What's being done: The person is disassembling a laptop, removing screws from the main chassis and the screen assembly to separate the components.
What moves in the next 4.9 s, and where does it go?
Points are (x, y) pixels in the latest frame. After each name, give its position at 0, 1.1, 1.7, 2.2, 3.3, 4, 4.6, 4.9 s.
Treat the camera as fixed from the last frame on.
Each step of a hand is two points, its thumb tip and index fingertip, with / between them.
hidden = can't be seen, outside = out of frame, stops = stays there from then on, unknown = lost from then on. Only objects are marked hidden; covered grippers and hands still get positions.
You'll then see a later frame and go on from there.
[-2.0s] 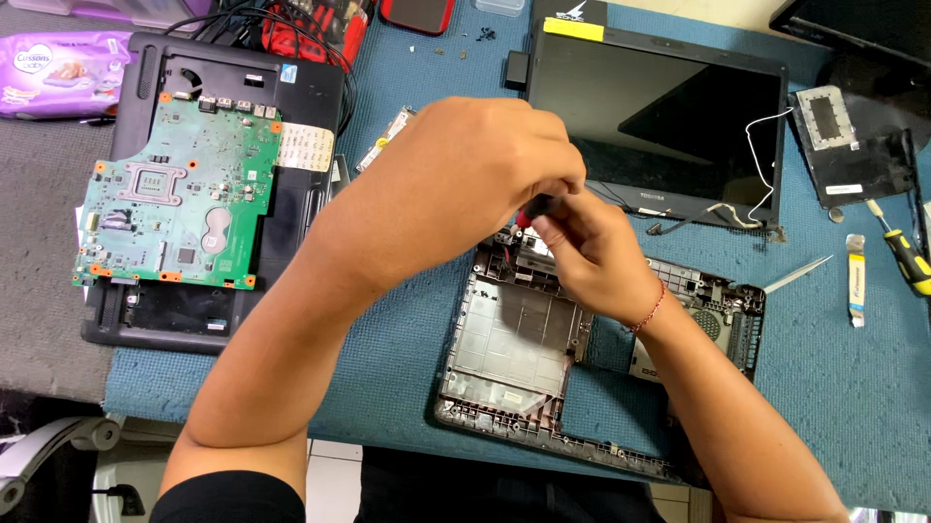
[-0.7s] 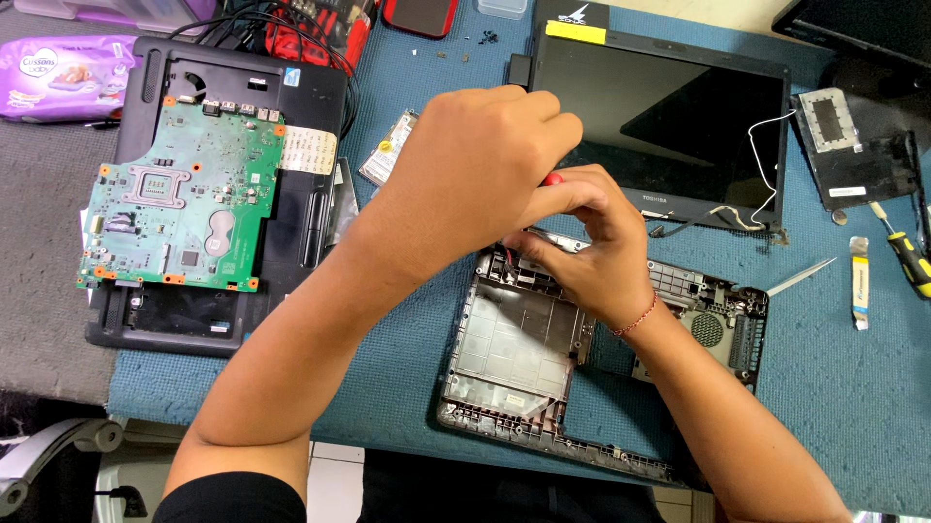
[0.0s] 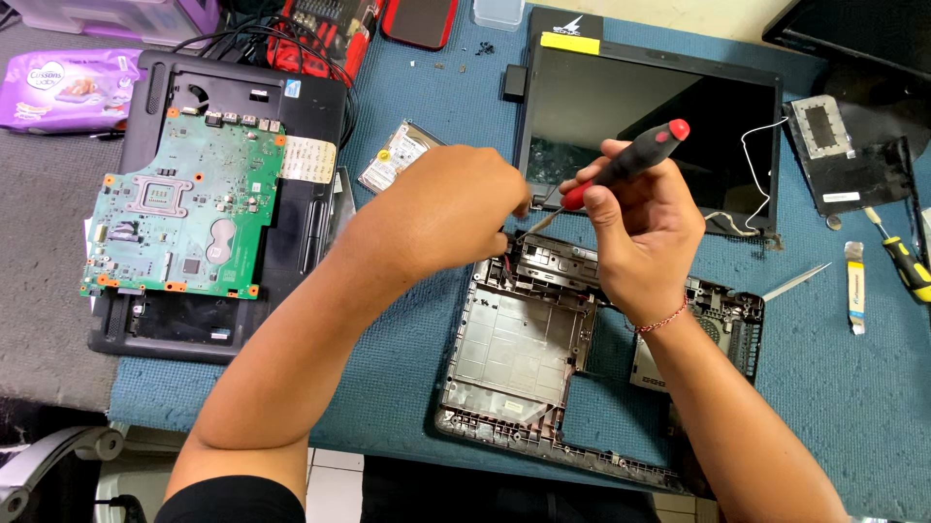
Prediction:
red and black screwdriver: (599, 180) (587, 190) (675, 165) (699, 157) (717, 150) (852, 329) (810, 390) (688, 299)
laptop bottom case: (596, 360) (596, 360) (596, 360) (596, 360) (596, 360) (622, 373) (597, 383) (448, 367)
small metal bracket: hidden hidden hidden (441, 239) (441, 239) (441, 239) (485, 347) (347, 331)
left hand: (492, 236)/(510, 218) (493, 253)/(494, 229) (511, 246)/(511, 237) (490, 350)/(505, 310) (517, 355)/(524, 323) (469, 303)/(466, 271) (440, 344)/(439, 311) (262, 375)/(255, 333)
right hand: (594, 184)/(607, 152) (574, 196)/(590, 164) (661, 167)/(680, 137) (695, 151)/(712, 127) (706, 149)/(727, 122) (799, 337)/(828, 349) (739, 385)/(785, 400) (630, 294)/(674, 289)

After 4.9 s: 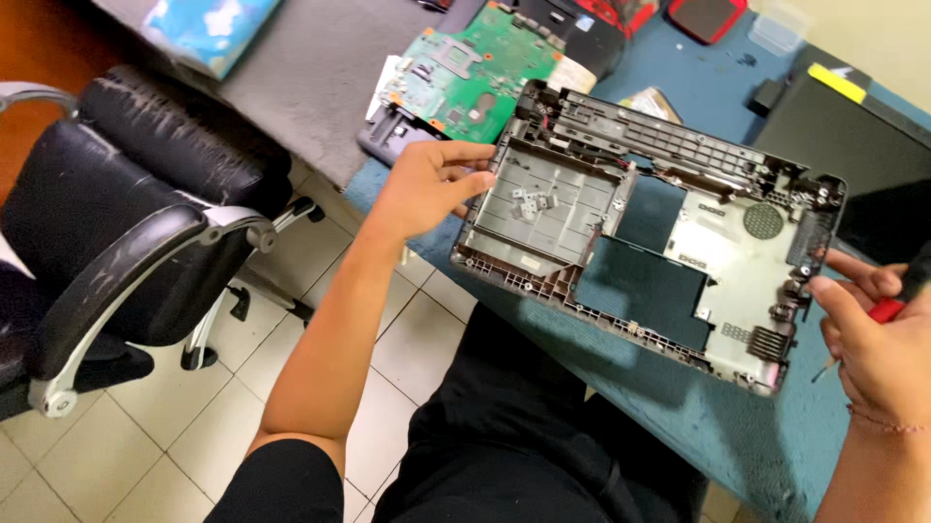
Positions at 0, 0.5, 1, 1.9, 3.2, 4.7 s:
red and black screwdriver: (893, 302) (687, 59) (784, 164) outside hidden (763, 268)
laptop bottom case: (647, 235) (444, 108) (522, 154) outside hidden hidden
laptop screen assembly: (858, 153) (858, 153) (858, 153) (858, 153) (858, 153) (824, 160)
small metal bracket: (534, 205) (366, 133) (422, 136) outside hidden hidden
left hand: (492, 179)/(495, 153) (306, 128)/(298, 98) (373, 127)/(367, 84) outside (744, 189)/(749, 179) (746, 195)/(756, 193)
right hand: (822, 281)/(883, 286) (620, 77)/(665, 75) (701, 164)/(745, 163) outside unknown

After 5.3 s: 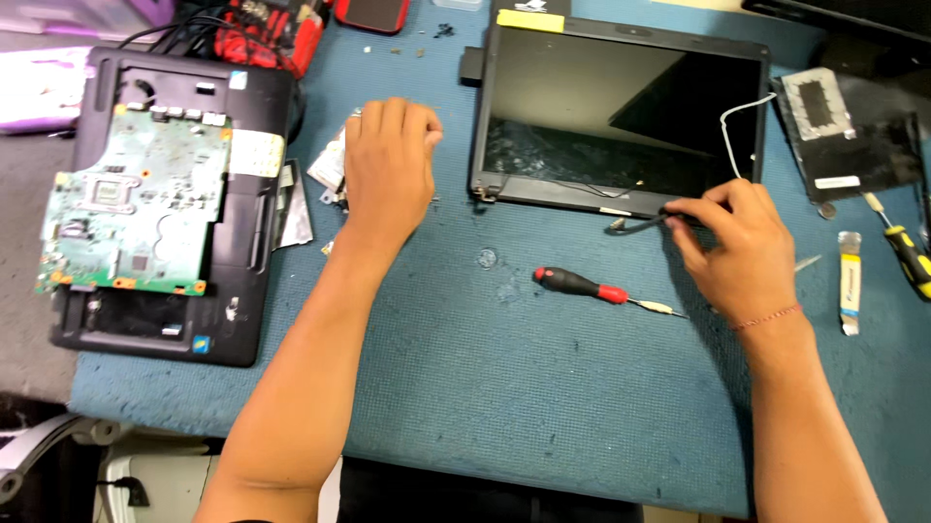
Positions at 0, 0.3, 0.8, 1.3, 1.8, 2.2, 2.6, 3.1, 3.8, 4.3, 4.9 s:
red and black screwdriver: (599, 292) (599, 292) (599, 292) (599, 292) (599, 292) (599, 292) (599, 292) (599, 292) (599, 292) (614, 291) (762, 205)
laptop screen assembly: (623, 119) (623, 112) (610, 120) (588, 126) (592, 126) (592, 98) (641, 108) (637, 129) (601, 142) (611, 148) (622, 188)
left hand: (442, 133)/(437, 139) (434, 138)/(433, 141) (489, 178)/(502, 165) (447, 133)/(454, 116) (466, 178)/(439, 104) (463, 169)/(438, 103) (475, 171)/(455, 113) (482, 181)/(466, 126) (470, 149)/(470, 116) (470, 151)/(469, 123) (503, 197)/(499, 173)
right hand: (674, 216)/(671, 206) (670, 218)/(668, 207) (768, 190)/(777, 172) (763, 199)/(759, 183) (778, 224)/(782, 188) (781, 228)/(779, 188) (766, 230)/(767, 198) (757, 236)/(759, 206) (784, 244)/(809, 216) (626, 307)/(625, 289) (734, 229)/(723, 197)

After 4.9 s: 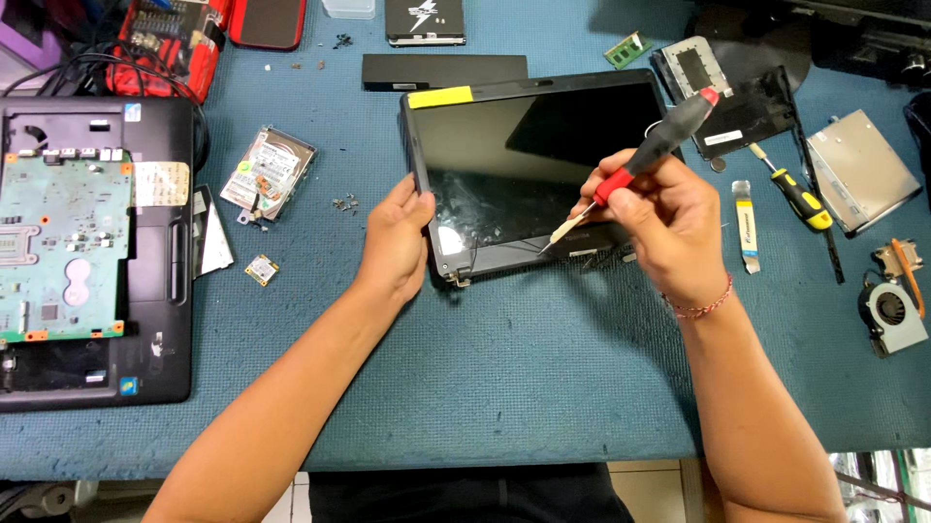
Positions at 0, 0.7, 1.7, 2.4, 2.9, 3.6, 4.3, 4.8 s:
red and black screwdriver: (634, 166) (490, 212) (467, 269) (478, 259) (467, 276) (469, 253) (464, 252) (460, 261)
laptop screen assembly: (541, 171) (555, 181) (541, 196) stops
left hand: (424, 196)/(419, 173) (440, 241)/(420, 210) (437, 265)/(492, 226) (476, 294)/(458, 266) (487, 253)/(471, 219) (521, 286)/(424, 246) (507, 281)/(431, 251) (444, 257)/(483, 258)
right hand: (614, 191)/(605, 164) (461, 230)/(456, 223) (451, 286)/(459, 288) (475, 297)/(489, 297) (456, 282)/(464, 258) (459, 281)/(471, 260) (438, 311)/(467, 303) (463, 284)/(453, 269)

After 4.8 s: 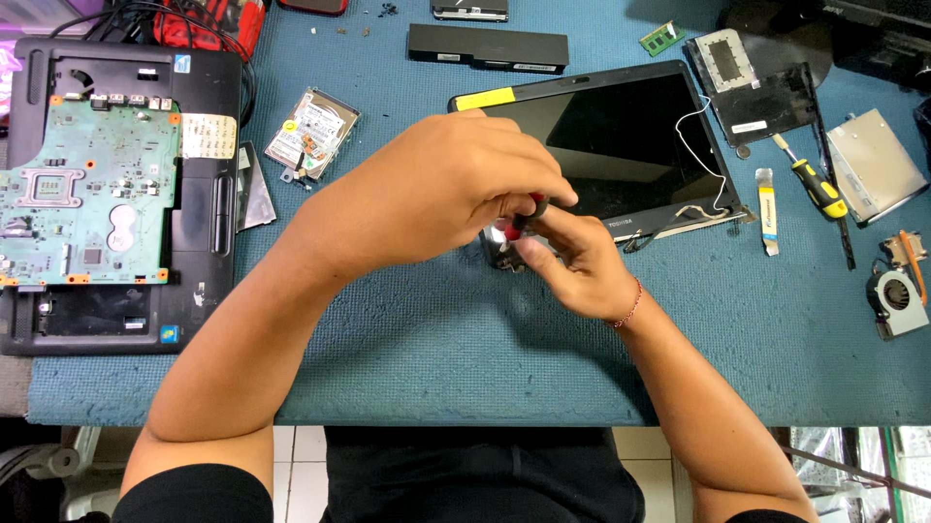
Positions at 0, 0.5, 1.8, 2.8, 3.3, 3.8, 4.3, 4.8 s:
red and black screwdriver: (524, 215) (530, 203) (673, 136) (693, 132) (524, 79) (484, 63) (480, 70) (478, 76)
left hand: (527, 199)/(566, 201) (550, 224)/(562, 168) (533, 187)/(530, 183) (467, 149)/(468, 75) (447, 198)/(440, 140) (452, 194)/(441, 148) (452, 193)/(440, 146) (423, 156)/(420, 106)
right hand: (518, 241)/(508, 227) (512, 234)/(514, 205) (659, 151)/(672, 113) (669, 122)/(693, 122) (497, 99)/(509, 74) (460, 83)/(471, 61) (453, 92)/(474, 66) (439, 105)/(471, 91)

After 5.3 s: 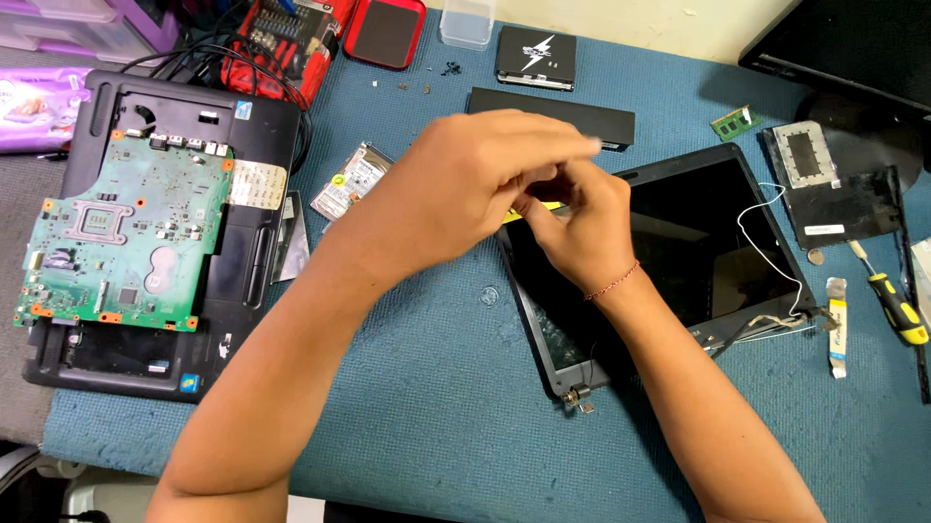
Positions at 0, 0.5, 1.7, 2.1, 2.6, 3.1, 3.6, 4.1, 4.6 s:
red and black screwdriver: (541, 177) (534, 179) (514, 185) (532, 148) (536, 147) (532, 138) (523, 140) (536, 142) (572, 126)
left hand: (527, 171)/(586, 140) (551, 140)/(525, 151) (547, 151)/(556, 153) (591, 166)/(501, 137) (544, 153)/(559, 143) (555, 136)/(561, 102) (560, 132)/(508, 120) (548, 147)/(538, 125) (531, 113)/(512, 103)
right hand: (519, 189)/(533, 182) (517, 192)/(538, 207) (525, 181)/(519, 133) (505, 189)/(529, 172) (521, 185)/(523, 135) (526, 175)/(536, 155) (517, 186)/(513, 159) (513, 192)/(519, 138) (545, 155)/(570, 105)

